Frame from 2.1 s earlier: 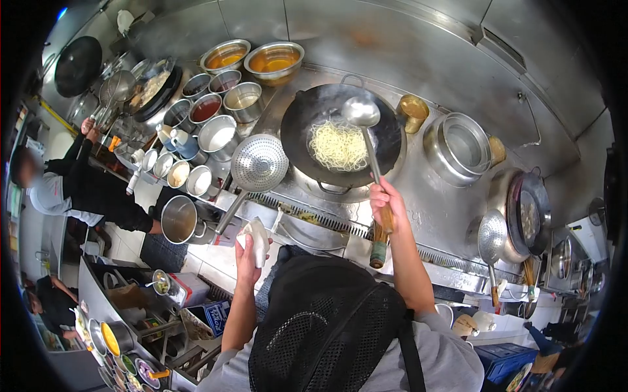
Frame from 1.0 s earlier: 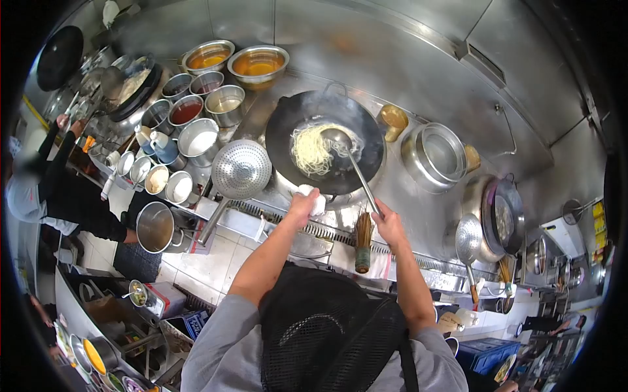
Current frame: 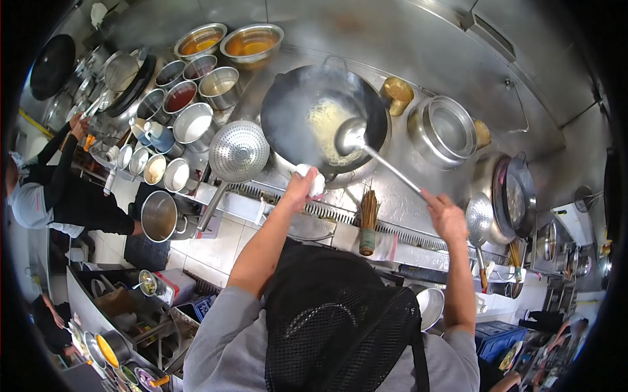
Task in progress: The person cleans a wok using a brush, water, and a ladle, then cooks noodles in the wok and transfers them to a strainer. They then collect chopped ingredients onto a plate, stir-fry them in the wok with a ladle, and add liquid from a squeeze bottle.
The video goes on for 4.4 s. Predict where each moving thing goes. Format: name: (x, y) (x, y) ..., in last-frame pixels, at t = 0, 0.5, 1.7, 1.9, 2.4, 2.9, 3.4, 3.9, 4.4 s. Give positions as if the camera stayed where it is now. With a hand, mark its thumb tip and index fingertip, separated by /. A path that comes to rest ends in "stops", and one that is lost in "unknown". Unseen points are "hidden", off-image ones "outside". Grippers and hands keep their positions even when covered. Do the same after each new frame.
black wok: (324, 120) (326, 120) (308, 115) (298, 121) (277, 137) (267, 131) (249, 112) (268, 112) (316, 106)
long steel ladle: (390, 168) (370, 161) (387, 218) (383, 187) (364, 94) (332, 68) (271, 34) (367, 58) (405, 215)
folded white cloth: (310, 179) (311, 179) (291, 181) (278, 190) (256, 211) (246, 213) (239, 210) (261, 189) (301, 178)
pale yellow noodles: (332, 130) (313, 116) (306, 124) (303, 129) (287, 159) (266, 148) (234, 161) stops
left hand: (315, 168)/(316, 171) (315, 168)/(316, 171) (298, 172)/(297, 173) (285, 179)/(286, 179) (261, 200)/(265, 201) (252, 202)/(261, 201) (246, 193)/(263, 195) (267, 180)/(269, 180) (307, 167)/(305, 166)
right hand: (431, 210)/(425, 191) (397, 201)/(395, 180) (353, 279)/(372, 269) (346, 258)/(368, 245) (353, 132)/(362, 108) (325, 98)/(325, 73) (258, 38)/(257, 33) (367, 119)/(370, 88) (390, 255)/(402, 247)

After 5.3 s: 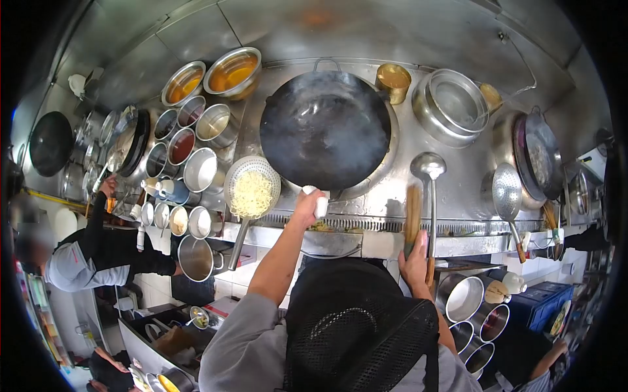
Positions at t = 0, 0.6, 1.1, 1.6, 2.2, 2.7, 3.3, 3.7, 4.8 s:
long steel ladle: (433, 214) (433, 214) (433, 214) (433, 214) (433, 214) (433, 214) (433, 214) (433, 214) (427, 146)
folded white cloth: (317, 202) (320, 218) (319, 212) (323, 203) (311, 203) (308, 203) (308, 203) (266, 228) (274, 239)
bamboo wok brush: (412, 223) (411, 213) (395, 158) (310, 119) (374, 78) (339, 110) (295, 152) (419, 144) (381, 223)
left hand: (323, 193)/(321, 189) (323, 210)/(309, 195) (322, 203)/(308, 190) (319, 189)/(311, 189) (307, 187)/(300, 187) (304, 186)/(297, 187) (300, 182)/(293, 187) (264, 218)/(261, 216) (265, 249)/(248, 237)
right hand: (401, 251)/(420, 230) (408, 240)/(422, 219) (404, 184)/(400, 160) (311, 132)/(321, 113) (371, 104)/(383, 87) (336, 147)/(338, 124) (317, 162)/(312, 143) (397, 168)/(419, 163) (418, 199)/(433, 179)

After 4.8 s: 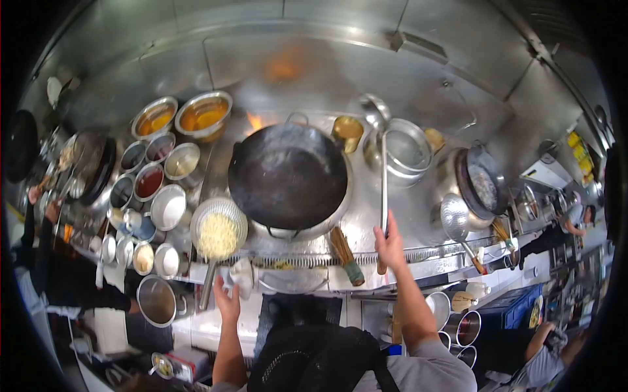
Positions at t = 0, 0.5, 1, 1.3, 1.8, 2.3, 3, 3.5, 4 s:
long steel ladle: (384, 181) (350, 150) (229, 144) (205, 133) (194, 122) (227, 131) (321, 235) (309, 237) (244, 297)
left hand: (237, 287)/(219, 276) (226, 276)/(216, 262) (212, 276)/(203, 263) (206, 290)/(199, 280) (191, 294)/(186, 285) (206, 294)/(201, 286) (310, 276)/(304, 255) outside outside
right hand: (380, 225)/(391, 208) (352, 215)/(366, 192) (231, 181)/(243, 161) (205, 156)/(216, 139) (195, 135)/(198, 133) (235, 154)/(237, 144) (358, 252)/(349, 245) (322, 253)/(324, 246) (263, 317)/(263, 314)

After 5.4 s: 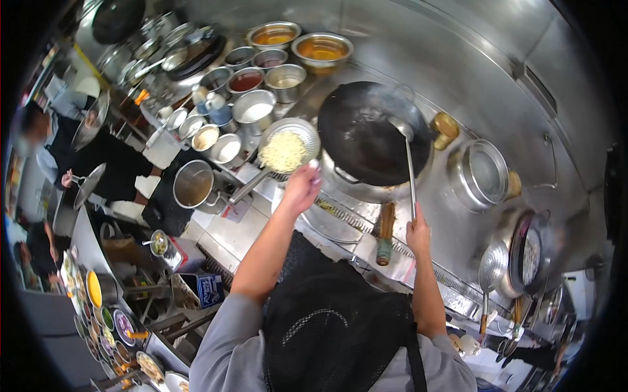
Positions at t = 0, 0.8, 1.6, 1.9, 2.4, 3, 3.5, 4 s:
long steel ladle: (410, 176) (401, 168) (403, 208) (405, 188) (365, 204) (390, 204) (406, 179) (442, 198)
chopped red onion pieces: (314, 171) (373, 142) (373, 142) (373, 142) (373, 142) (373, 142) (373, 142) hidden
small steel bowl: (150, 367) (150, 367) (150, 367) (150, 367) (150, 367) (150, 344) (308, 169) (381, 101)
chopped cabbage and vegetable mix: (150, 367) (150, 367) (150, 367) (150, 367) (151, 367) (150, 344) (300, 166) (379, 138)
left hand: (311, 170)/(313, 168) (352, 184)/(358, 175) (228, 314)/(223, 313) (188, 380)/(186, 380) (155, 366)/(159, 366) (161, 353)/(162, 349) (297, 193)/(292, 183) (364, 115)/(365, 112)
right hand: (410, 226)/(419, 203) (412, 222)/(419, 201) (434, 240)/(431, 220) (409, 226)/(414, 204) (376, 234)/(385, 211) (407, 242)/(413, 223) (409, 230)/(415, 212) (459, 249)/(456, 230)

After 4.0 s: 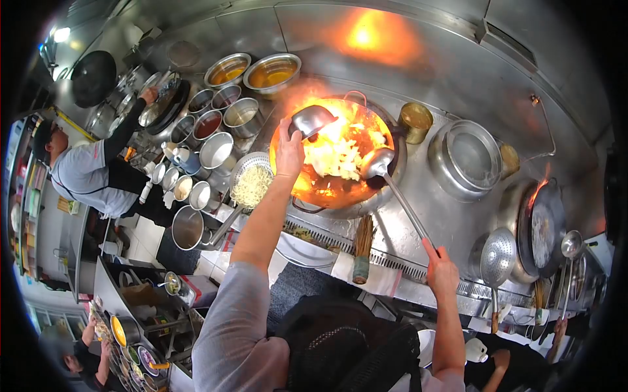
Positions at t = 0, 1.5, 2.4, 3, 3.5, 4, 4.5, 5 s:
black wok: (334, 153) (334, 153) (334, 153) (334, 153) (334, 153) (338, 152) (336, 171) (340, 171)
long steel ladle: (405, 208) hidden (210, 111) (253, 116) (356, 203) (390, 213) (359, 256) (373, 252)
folded white cloth: (258, 232) (258, 232) (258, 232) (258, 232) (262, 223) (306, 205) (305, 226) (307, 229)
small steel bowl: (311, 122) outside hidden hidden hidden hidden hidden hidden
chopped cabbage and vegetable mix: (334, 155) (325, 165) (325, 165) (325, 165) (327, 174) (328, 169) (334, 181) (337, 172)
left hand: (298, 141)/(298, 139) outside (216, 295)/(218, 297) (250, 239)/(239, 228) (260, 223)/(258, 213) (311, 197)/(314, 197) (311, 215)/(314, 215) (307, 222)/(310, 221)
right hand: (434, 261)/(426, 241) (307, 192)/(307, 177) (213, 120)/(218, 116) (274, 138)/(268, 136) (364, 226)/(368, 206) (394, 264)/(402, 244) (391, 307)/(391, 279) (392, 289)/(387, 261)

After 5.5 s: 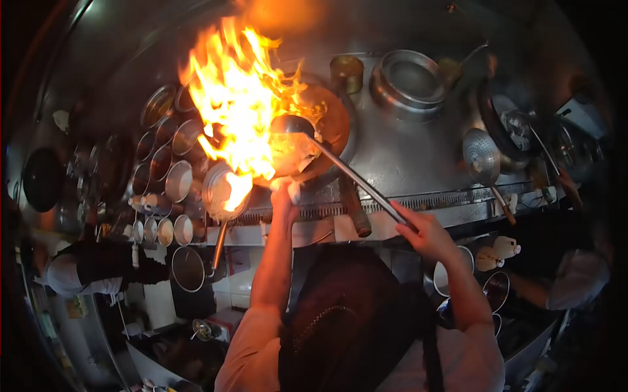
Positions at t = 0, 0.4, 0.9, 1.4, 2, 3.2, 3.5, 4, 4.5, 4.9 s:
long steel ladle: (353, 176) (384, 152) (432, 103) (437, 89) (401, 114) (325, 138) (185, 164) (137, 190) (126, 184) (130, 181)
folded white cloth: (289, 190) (288, 188) (294, 189) (295, 190) (255, 236) (251, 227) (249, 233) stops
squeeze bottle of dark sauce: (157, 204) (157, 204) (157, 204) (157, 204) (157, 204) (157, 204) (157, 204) (158, 203) (151, 204) (138, 215)
left hand: (286, 181)/(287, 179) (286, 176)/(288, 177) (295, 177)/(295, 177) (293, 179)/(294, 179) (253, 229)/(245, 225) (245, 233)/(230, 227) (184, 231)/(164, 230) (164, 205)/(142, 211) (153, 202)/(139, 210) (139, 212)/(128, 220)
right hand: (401, 229)/(396, 203) (405, 207)/(407, 188) (433, 127)/(437, 120) (442, 102)/(444, 107) (433, 124)/(429, 130) (368, 182)/(359, 161) (216, 198)/(214, 175) (145, 199)/(147, 187) (133, 194)/(137, 182) (139, 193)/(142, 180)

